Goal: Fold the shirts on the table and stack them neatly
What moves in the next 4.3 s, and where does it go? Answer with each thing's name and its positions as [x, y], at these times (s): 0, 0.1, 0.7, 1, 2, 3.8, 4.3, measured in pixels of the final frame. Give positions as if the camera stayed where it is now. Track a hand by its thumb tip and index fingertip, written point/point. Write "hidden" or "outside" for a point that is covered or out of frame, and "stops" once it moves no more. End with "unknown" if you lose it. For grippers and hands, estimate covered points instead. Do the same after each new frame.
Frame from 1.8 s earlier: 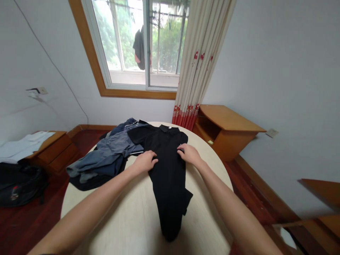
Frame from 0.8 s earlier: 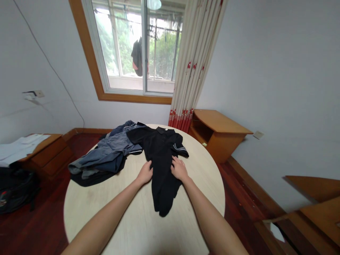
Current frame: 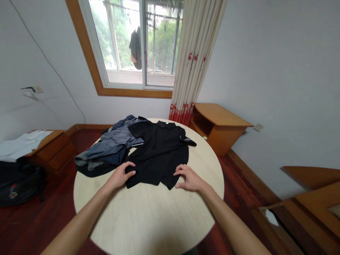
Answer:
black polo shirt: [158, 152] [159, 152] [162, 160] [167, 169] [167, 171] [163, 163] [162, 160]
left hand: [135, 172]/[135, 167] [135, 177]/[136, 169] [130, 183]/[131, 183] [137, 187]/[134, 190] [146, 177]/[147, 171] [148, 157]/[148, 152] [144, 156]/[144, 150]
right hand: [175, 185]/[173, 177] [177, 181]/[175, 179] [211, 163]/[208, 164] [204, 166]/[199, 162] [197, 155]/[196, 152] [182, 146]/[183, 141] [178, 152]/[181, 146]

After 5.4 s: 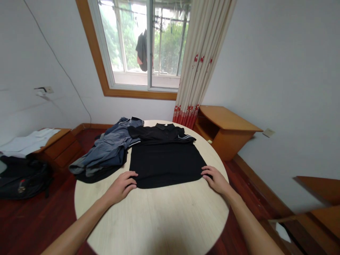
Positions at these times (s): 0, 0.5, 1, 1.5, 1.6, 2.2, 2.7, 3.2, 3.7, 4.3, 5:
black polo shirt: [165, 156] [168, 168] [167, 166] [168, 166] [168, 167] [168, 167] [167, 166] [169, 179] [166, 175] [169, 167] [169, 168]
left hand: [135, 185]/[136, 187] [136, 205]/[130, 209] [161, 189]/[163, 177] [165, 215]/[162, 212] [164, 211]/[162, 212] [164, 210]/[164, 214] [154, 170]/[154, 160] [155, 187]/[155, 172] [155, 157]/[154, 149] [160, 155]/[159, 148] [161, 154]/[159, 147]
right hand: [204, 175]/[201, 176] [219, 194]/[217, 196] [172, 174]/[173, 165] [191, 173]/[192, 165] [191, 173]/[192, 166] [188, 173]/[189, 166] [180, 162]/[181, 155] [193, 174]/[197, 166] [177, 155]/[179, 150] [186, 142]/[188, 137] [188, 137]/[194, 136]

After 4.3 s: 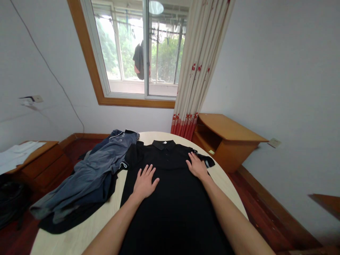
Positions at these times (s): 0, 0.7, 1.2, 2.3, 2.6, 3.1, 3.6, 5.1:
left hand: [157, 179]/[156, 169] [158, 178]/[156, 168] [158, 179]/[156, 168] [130, 149]/[128, 150] [123, 151]/[124, 151] [148, 157]/[147, 157] [147, 144]/[142, 146] [156, 149]/[153, 144]
right hand: [189, 160]/[190, 154] [190, 153]/[196, 151] [177, 156]/[181, 151] [171, 174]/[172, 167] unknown

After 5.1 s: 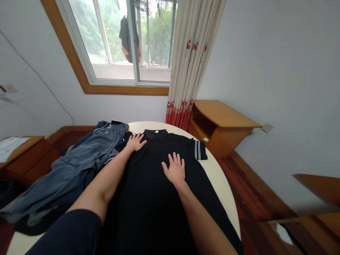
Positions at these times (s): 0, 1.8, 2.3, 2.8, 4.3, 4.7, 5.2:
black polo shirt: [159, 187] hidden [159, 193] [160, 186] [159, 180] [160, 182] [160, 182]
left hand: [146, 141]/[143, 135] [137, 160]/[134, 152] [137, 160]/[134, 153] [137, 160]/[134, 153] [146, 149]/[143, 141] [152, 169]/[151, 159] [143, 204]/[144, 186]

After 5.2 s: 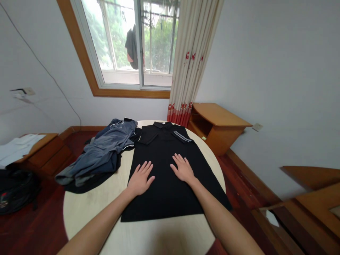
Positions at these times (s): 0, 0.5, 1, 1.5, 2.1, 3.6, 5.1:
black polo shirt: [166, 167] [166, 168] [171, 168] [175, 166] [172, 166] [172, 165] [171, 159]
left hand: [155, 177]/[154, 166] [136, 185]/[134, 172] [148, 184]/[152, 168] [161, 154]/[160, 158] [150, 131]/[153, 130] [161, 133]/[158, 128] [170, 199]/[170, 190]
right hand: [171, 164]/[173, 156] [188, 166]/[191, 159] [168, 159]/[166, 157] [162, 168]/[160, 162] [163, 171]/[158, 166] [170, 163]/[167, 165] [176, 159]/[174, 160]

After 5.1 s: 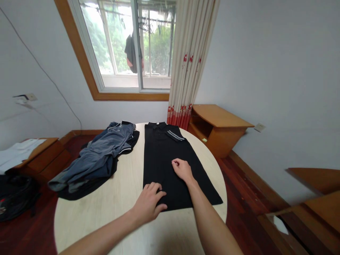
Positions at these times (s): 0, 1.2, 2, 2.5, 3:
black polo shirt: [169, 161] [168, 165] [167, 169] [161, 169] [165, 169]
left hand: [166, 205]/[167, 195] [167, 199]/[173, 196] [156, 187]/[160, 179] [175, 203]/[182, 185] [174, 207]/[177, 204]
right hand: [173, 162]/[171, 163] [177, 162]/[175, 163] [197, 182]/[200, 181] [184, 186]/[182, 185] [178, 141]/[179, 139]

